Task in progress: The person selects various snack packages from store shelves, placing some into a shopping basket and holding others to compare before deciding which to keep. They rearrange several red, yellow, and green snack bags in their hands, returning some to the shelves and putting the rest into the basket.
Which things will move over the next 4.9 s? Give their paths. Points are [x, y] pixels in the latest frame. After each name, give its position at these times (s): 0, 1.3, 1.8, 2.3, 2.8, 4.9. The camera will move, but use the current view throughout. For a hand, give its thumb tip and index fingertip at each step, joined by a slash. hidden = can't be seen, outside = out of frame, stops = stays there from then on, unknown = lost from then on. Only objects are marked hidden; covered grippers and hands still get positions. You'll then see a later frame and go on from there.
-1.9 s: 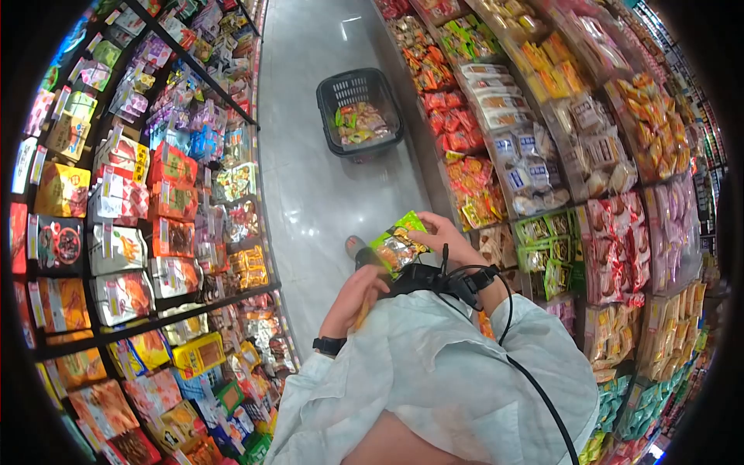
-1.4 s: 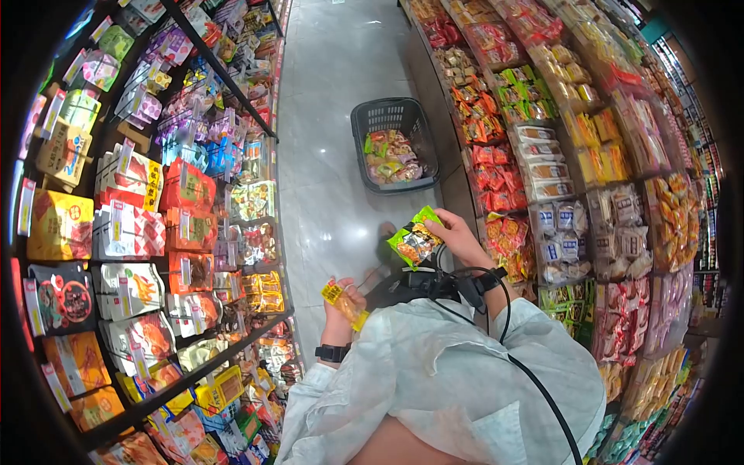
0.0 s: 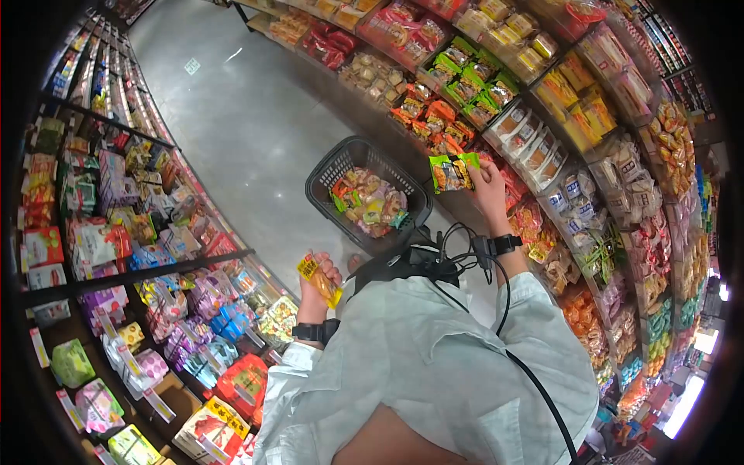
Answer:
yellow lotus root snack packet: [320, 280] [394, 197] [377, 221] [438, 262] [531, 320] hidden
left hand: [307, 251]/[322, 258] [375, 177]/[386, 184] [364, 208]/[375, 203] [432, 256]/[439, 246] [534, 316]/[535, 309] [408, 353]/[409, 347]
right hand: [471, 166]/[470, 162] [457, 120]/[451, 119] [468, 229]/[461, 227] [494, 290]/[490, 284] [534, 332]/[532, 327] [553, 323]/[551, 322]

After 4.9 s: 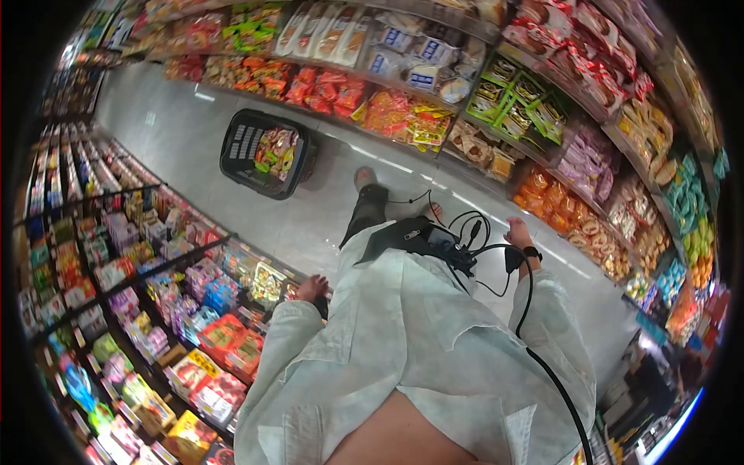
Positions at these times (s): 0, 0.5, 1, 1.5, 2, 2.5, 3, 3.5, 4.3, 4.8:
left hand: [320, 284]/[320, 278] [321, 293]/[326, 292] [279, 288]/[284, 286] [254, 274]/[258, 276] [242, 204]/[240, 201] [242, 197]/[242, 197] stops
right hand: [506, 220]/[505, 219] [444, 225]/[445, 230] [390, 188]/[394, 189] [307, 139]/[309, 140] [266, 139]/[274, 139] [296, 146]/[296, 140] [298, 148]/[296, 144] [274, 144]/[267, 139] [275, 148]/[277, 135] [263, 151]/[264, 143]

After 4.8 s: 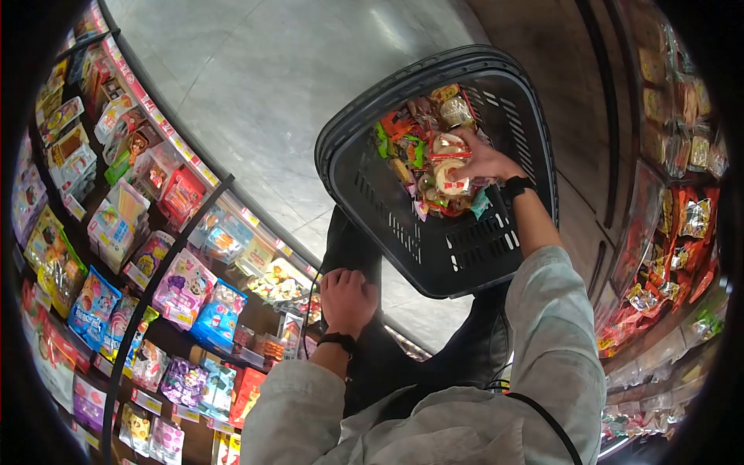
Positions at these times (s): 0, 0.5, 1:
bunch of red-and-white snack packets: [450, 164] [433, 165] [435, 185]
right hand: [455, 178]/[450, 134] [435, 176]/[430, 129] [437, 199]/[433, 162]

